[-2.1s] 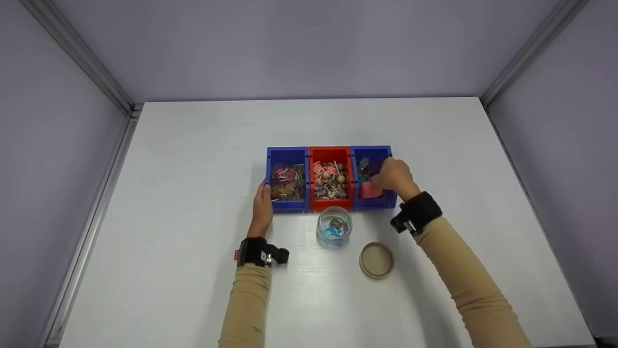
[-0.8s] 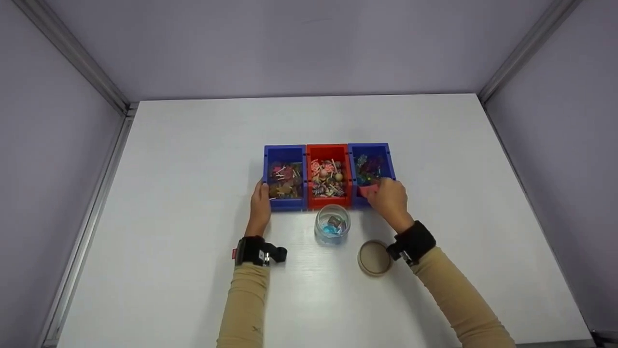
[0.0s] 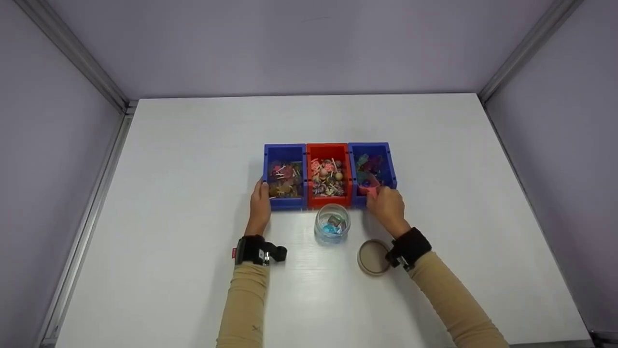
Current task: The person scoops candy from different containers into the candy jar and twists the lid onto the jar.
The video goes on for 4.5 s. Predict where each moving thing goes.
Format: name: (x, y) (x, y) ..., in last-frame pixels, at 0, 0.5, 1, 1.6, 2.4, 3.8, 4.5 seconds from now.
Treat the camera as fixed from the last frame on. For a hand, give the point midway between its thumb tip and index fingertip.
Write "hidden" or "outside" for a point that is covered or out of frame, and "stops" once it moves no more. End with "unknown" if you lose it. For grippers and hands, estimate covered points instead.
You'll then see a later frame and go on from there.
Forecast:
red plastic scoop: (370, 189) (371, 188) (373, 187) (376, 185) (379, 182) (378, 189) (370, 209)
right hand: (372, 196) (375, 197) (378, 195) (384, 193) (389, 192) (394, 198) (386, 214)

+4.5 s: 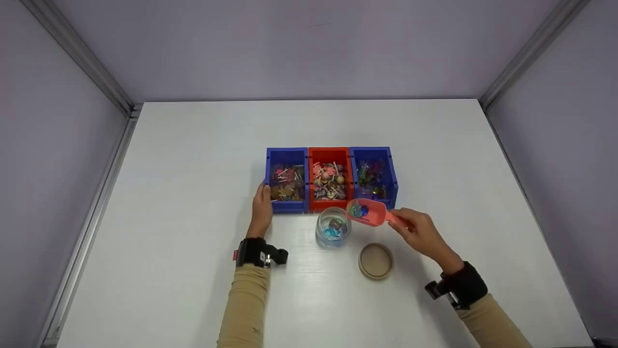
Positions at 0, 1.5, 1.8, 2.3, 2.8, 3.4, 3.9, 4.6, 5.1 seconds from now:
red plastic scoop: (371, 213) (366, 226) (365, 225) (364, 223) (364, 222) (365, 222) (368, 222) (382, 205) (386, 194)
right hand: (387, 218) (383, 228) (383, 227) (381, 225) (381, 224) (381, 225) (386, 222) (401, 207) (404, 196)

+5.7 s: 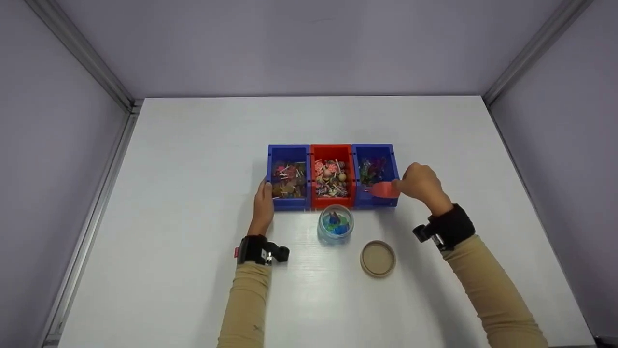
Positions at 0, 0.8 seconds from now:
right hand: (399, 187) (393, 173)

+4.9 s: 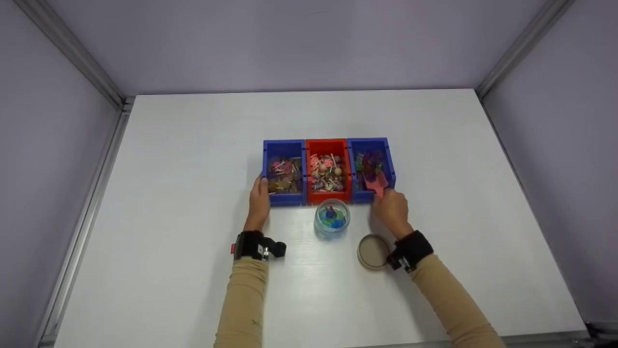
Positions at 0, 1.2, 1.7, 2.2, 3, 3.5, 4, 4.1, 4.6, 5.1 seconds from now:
red plastic scoop: (377, 182) (376, 180) (376, 179) (376, 177) (377, 177) (379, 183) (373, 192) (371, 194) (367, 207) (367, 217)
right hand: (379, 196) (380, 194) (379, 194) (382, 192) (385, 191) (388, 196) (386, 205) (386, 207) (383, 217) (383, 225)

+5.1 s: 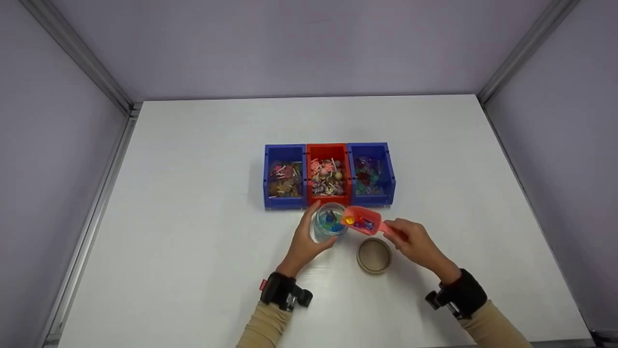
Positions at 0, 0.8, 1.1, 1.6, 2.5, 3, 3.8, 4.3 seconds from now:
red plastic scoop: (366, 221) (366, 221) (365, 219) (364, 217) (376, 207) (383, 196) (380, 186) hidden
right hand: (383, 229) (383, 228) (384, 223) (379, 220) (396, 211) (398, 200) (391, 179) unknown

